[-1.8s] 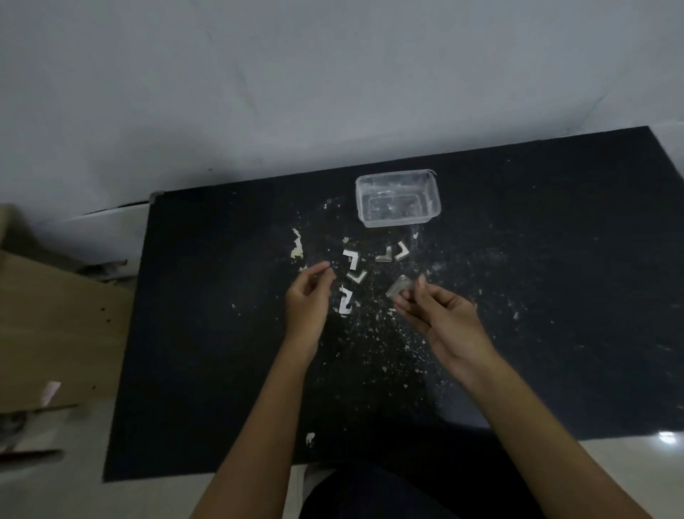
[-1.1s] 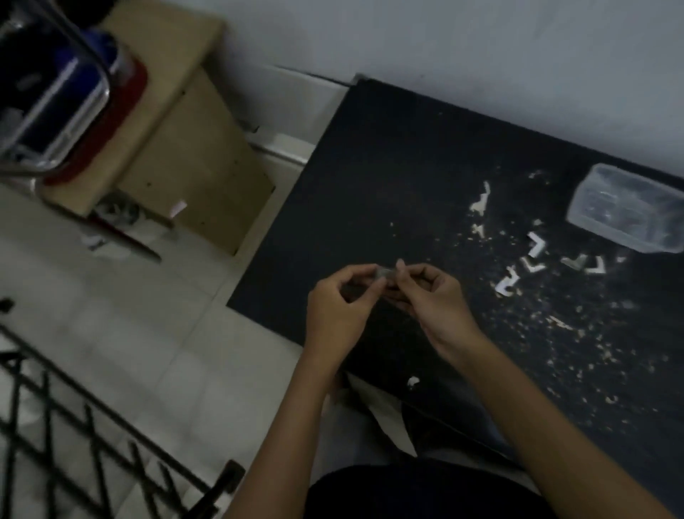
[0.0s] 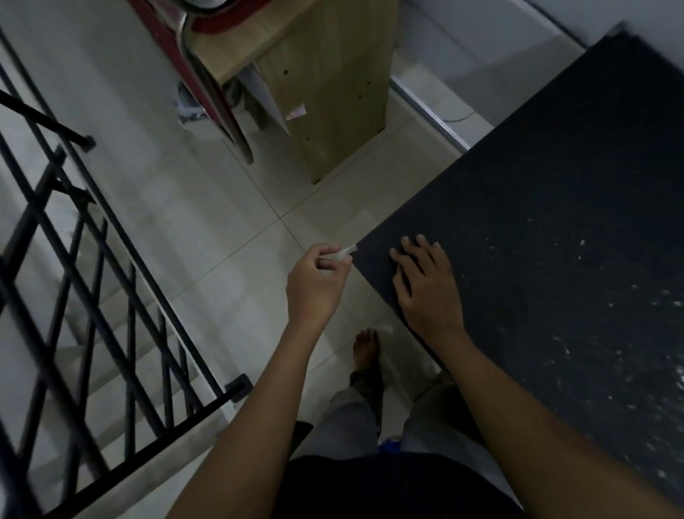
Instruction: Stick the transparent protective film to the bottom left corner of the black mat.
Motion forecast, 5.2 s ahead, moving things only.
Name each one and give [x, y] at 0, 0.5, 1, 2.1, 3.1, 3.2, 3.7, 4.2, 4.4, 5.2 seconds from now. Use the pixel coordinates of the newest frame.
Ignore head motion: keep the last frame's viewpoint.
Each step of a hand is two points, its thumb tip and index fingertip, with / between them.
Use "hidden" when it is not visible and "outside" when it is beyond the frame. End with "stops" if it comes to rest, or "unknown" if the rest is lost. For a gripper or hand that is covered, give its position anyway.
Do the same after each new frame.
transparent corner protector: [340, 255] [353, 251] [355, 249] [354, 253] [355, 254] [355, 255] stops
left hand: [347, 254]/[340, 247] [361, 253]/[351, 249] [366, 258]/[350, 247] [369, 266]/[354, 246] [357, 264]/[358, 271] [358, 265]/[360, 273] [334, 266]/[336, 256] [372, 236]/[362, 234] [372, 242]/[364, 241] [360, 240]/[361, 238]
right hand: [401, 270]/[398, 251] [401, 269]/[399, 249] [401, 271]/[399, 251] [351, 235]/[357, 236] [356, 232]/[362, 238] [359, 232]/[365, 237] [383, 239]/[374, 228] [362, 270]/[381, 224] [354, 270]/[383, 223] [356, 269]/[380, 225]

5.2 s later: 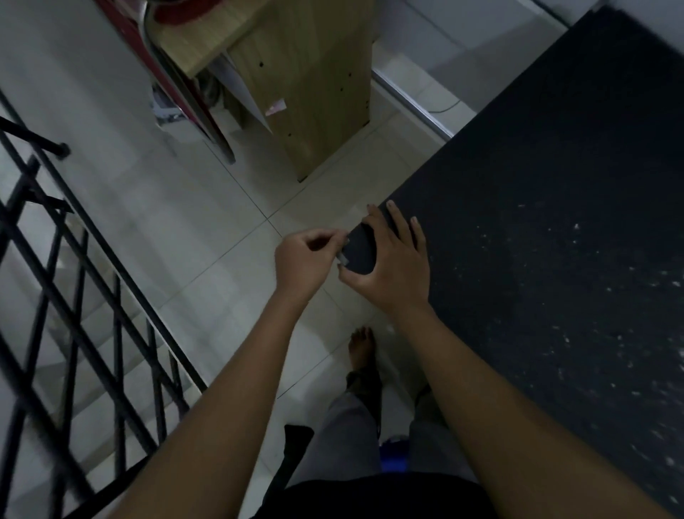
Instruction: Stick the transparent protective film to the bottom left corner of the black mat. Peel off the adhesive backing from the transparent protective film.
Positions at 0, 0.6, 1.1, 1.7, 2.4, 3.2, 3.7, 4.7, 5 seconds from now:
left hand: [346, 235]/[347, 232] [347, 237]/[346, 237] [336, 244]/[341, 235] [339, 255]/[327, 251] [342, 261]/[344, 263] [365, 296]/[368, 300] [415, 306]/[420, 260] outside outside
right hand: [343, 266]/[365, 218] [358, 226]/[355, 221] [344, 232]/[343, 235] [346, 232]/[344, 235] [346, 235]/[342, 238] [408, 280]/[403, 253] [460, 329]/[468, 290] outside outside

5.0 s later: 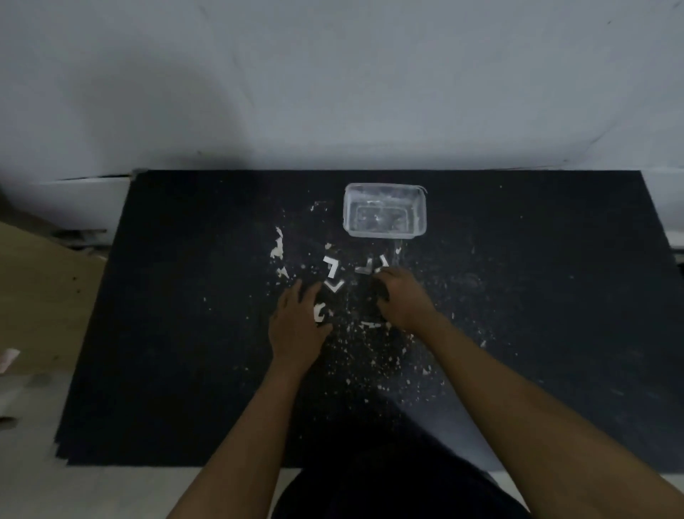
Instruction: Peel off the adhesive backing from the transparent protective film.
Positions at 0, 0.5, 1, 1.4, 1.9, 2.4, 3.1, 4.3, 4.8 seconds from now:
transparent corner protector: [333, 287] [333, 287] [350, 312] [328, 285] [298, 270] [308, 249] [299, 244] [303, 223] [307, 228]
left hand: [331, 324]/[316, 282] [327, 333]/[304, 288] [336, 335]/[308, 287] [308, 285]/[316, 271] [274, 262]/[296, 252] [291, 260]/[285, 230] [282, 248]/[292, 222] [294, 231]/[288, 205] [285, 234]/[264, 195]
right hand: [384, 302]/[376, 279] [348, 298]/[344, 281] [357, 316]/[350, 293] [321, 299]/[326, 291] [285, 288]/[292, 255] [306, 264]/[323, 230] [301, 237]/[302, 215] [317, 224]/[322, 196] [312, 228]/[317, 203]

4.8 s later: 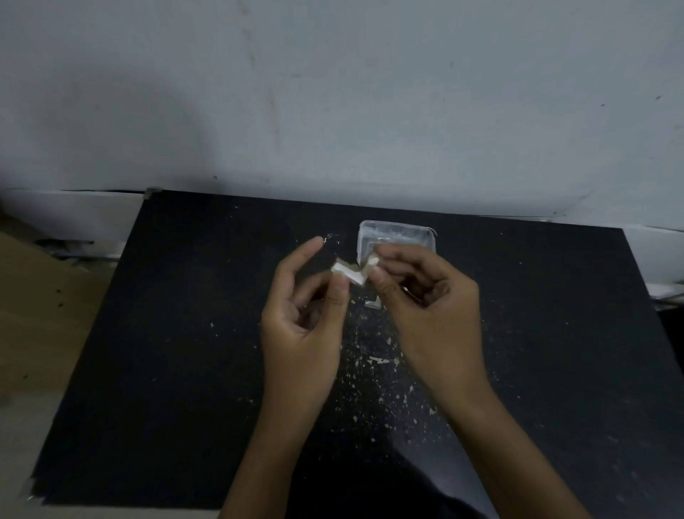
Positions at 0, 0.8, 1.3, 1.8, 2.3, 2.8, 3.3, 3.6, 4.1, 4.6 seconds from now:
transparent corner protector: [356, 271] [372, 269] [375, 271] [376, 276] [375, 278] [382, 284] [373, 294] [371, 295] [376, 287] [375, 290]
left hand: [344, 278]/[326, 239] [361, 267]/[361, 258] [370, 266]/[359, 256] [366, 273]/[361, 267] [371, 270]/[363, 261] [374, 280]/[361, 273] [367, 283]/[364, 282] [369, 289]/[367, 282] [369, 278]/[371, 266] [373, 277]/[367, 273]
right hand: [369, 273]/[374, 250] [373, 284]/[378, 259] [374, 279]/[380, 259] [374, 286]/[378, 267] [377, 285]/[383, 264] [382, 292]/[385, 270] [377, 296]/[376, 274] [378, 294]/[376, 276] [388, 282]/[378, 267] [381, 294]/[374, 267]

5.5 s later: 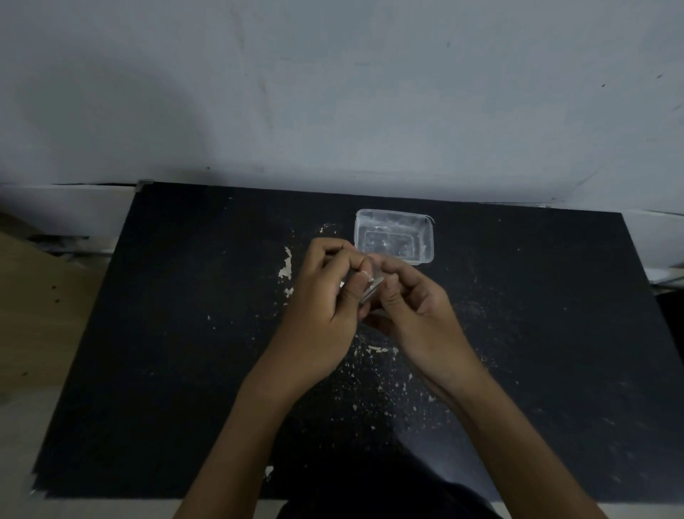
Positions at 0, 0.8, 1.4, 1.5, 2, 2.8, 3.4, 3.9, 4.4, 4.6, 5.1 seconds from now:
transparent corner protector: [373, 285] [379, 284] [383, 287] [383, 285] [380, 285] [373, 287] [381, 287] [383, 311] [370, 327] stops
white L-shaped adhesive backing: hidden [371, 273] [376, 285] [376, 284] [372, 283] [366, 293] [357, 297] [302, 333] [301, 317] stops
left hand: [364, 269]/[372, 278] [380, 275]/[377, 270] [373, 272]/[375, 280] [374, 273]/[376, 282] [365, 275]/[378, 267] [354, 289]/[354, 288] [336, 289]/[342, 292] [297, 328]/[293, 326] [294, 320]/[294, 320] [288, 330]/[287, 329] [304, 342]/[297, 319]
right hand: [381, 278]/[359, 261] [387, 273]/[362, 262] [393, 264]/[345, 277] [394, 263]/[347, 279] [392, 268]/[350, 274] [385, 275]/[348, 275] [394, 276]/[359, 272] [393, 301]/[372, 303] [375, 313]/[369, 319] [370, 314]/[368, 321] [378, 315]/[368, 329]

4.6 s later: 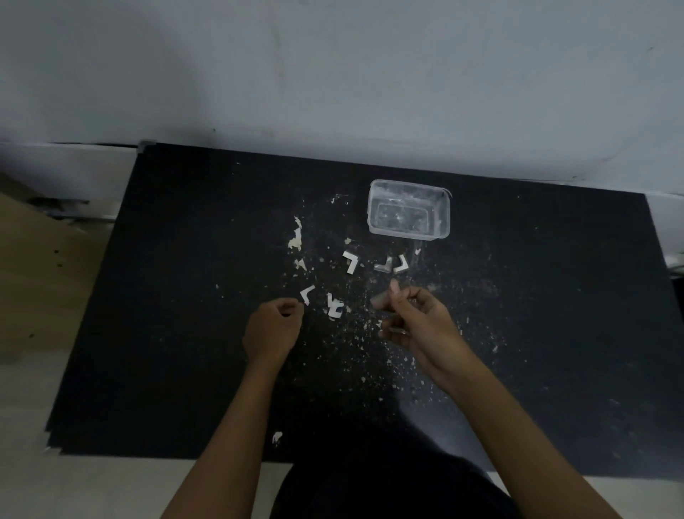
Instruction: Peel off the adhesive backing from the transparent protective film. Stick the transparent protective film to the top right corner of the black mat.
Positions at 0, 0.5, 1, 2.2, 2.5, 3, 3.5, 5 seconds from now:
transparent corner protector: [382, 300] [387, 298] [411, 314] [546, 268] [583, 238] [636, 206] [654, 194] [645, 195]
white L-shaped adhesive backing: [306, 294] [308, 292] [321, 307] [321, 307] [321, 307] hidden hidden hidden
left hand: [299, 302]/[297, 300] [314, 314]/[307, 290] [315, 312]/[307, 286] [542, 266]/[538, 258] [581, 235]/[576, 230] [636, 199]/[631, 196] [654, 188]/[650, 186] [666, 198]/[651, 193]
right hand: [389, 287]/[385, 295] [397, 288]/[386, 302] [422, 301]/[414, 319] [567, 260]/[541, 265] [612, 243]/[609, 237] [654, 223]/[656, 221] stops

